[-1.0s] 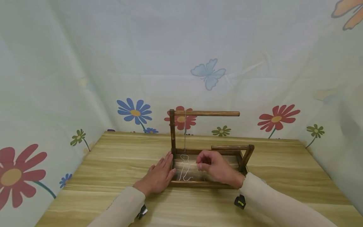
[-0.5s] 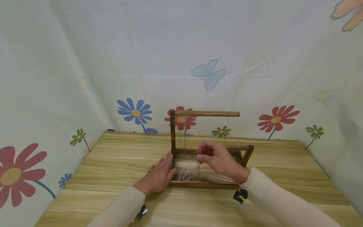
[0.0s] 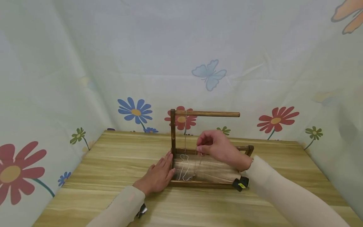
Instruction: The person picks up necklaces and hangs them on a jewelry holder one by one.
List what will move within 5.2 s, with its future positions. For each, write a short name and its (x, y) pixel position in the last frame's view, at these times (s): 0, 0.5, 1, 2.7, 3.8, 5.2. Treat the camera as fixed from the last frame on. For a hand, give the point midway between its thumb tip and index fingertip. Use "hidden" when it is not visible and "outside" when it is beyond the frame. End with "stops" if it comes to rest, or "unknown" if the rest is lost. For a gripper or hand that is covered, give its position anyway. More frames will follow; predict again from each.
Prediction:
thin chain necklace with small pendant: (199, 162) (200, 157) (203, 147) (209, 137) (226, 133) (238, 129)
right hand: (194, 147) (196, 139) (200, 130) (206, 125) (225, 114) (236, 106)

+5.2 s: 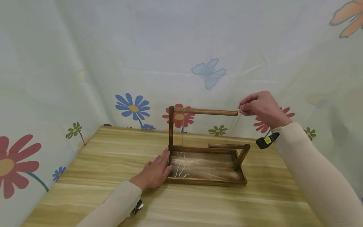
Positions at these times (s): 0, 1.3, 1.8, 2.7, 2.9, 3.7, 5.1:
thin chain necklace with small pendant: (235, 128) (205, 131) (203, 129) (202, 128) (201, 128) (198, 132) (199, 134)
right hand: (235, 106) (203, 120) (202, 121) (198, 117) (197, 122) (187, 154) (189, 157)

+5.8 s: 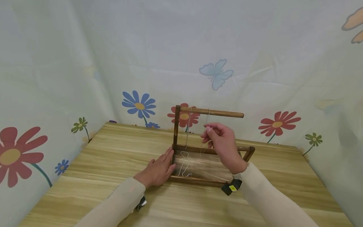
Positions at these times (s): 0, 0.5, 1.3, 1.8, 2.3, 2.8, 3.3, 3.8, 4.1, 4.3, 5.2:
right hand: (201, 128) (195, 115) (204, 114) (204, 121) (205, 126) (186, 165) (183, 165) (179, 164) (182, 169) (186, 165) (184, 165)

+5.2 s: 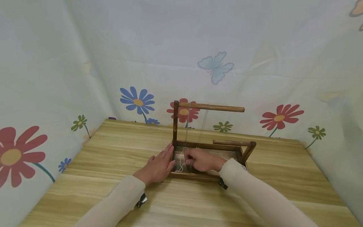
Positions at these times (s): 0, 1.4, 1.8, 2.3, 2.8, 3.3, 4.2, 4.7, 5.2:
bright silver chain necklace: (184, 164) (198, 146) (200, 146) (204, 135) (207, 134) (212, 134) (223, 134) (232, 133) (238, 132)
right hand: (183, 161) (196, 126) (200, 120) (204, 114) (208, 112) (213, 110) (225, 110) (234, 108) (241, 107)

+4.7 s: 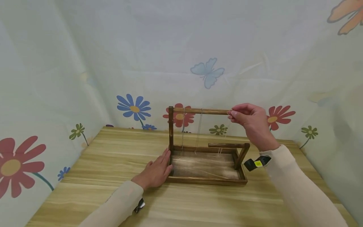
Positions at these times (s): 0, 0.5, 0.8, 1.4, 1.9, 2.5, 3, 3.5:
bright silver chain necklace: (225, 135) (230, 134) (234, 133) (235, 131) (231, 130) (229, 129) (222, 130) (216, 132)
right hand: (226, 111) (233, 109) (236, 108) (235, 105) (231, 104) (228, 103) (222, 105) (218, 109)

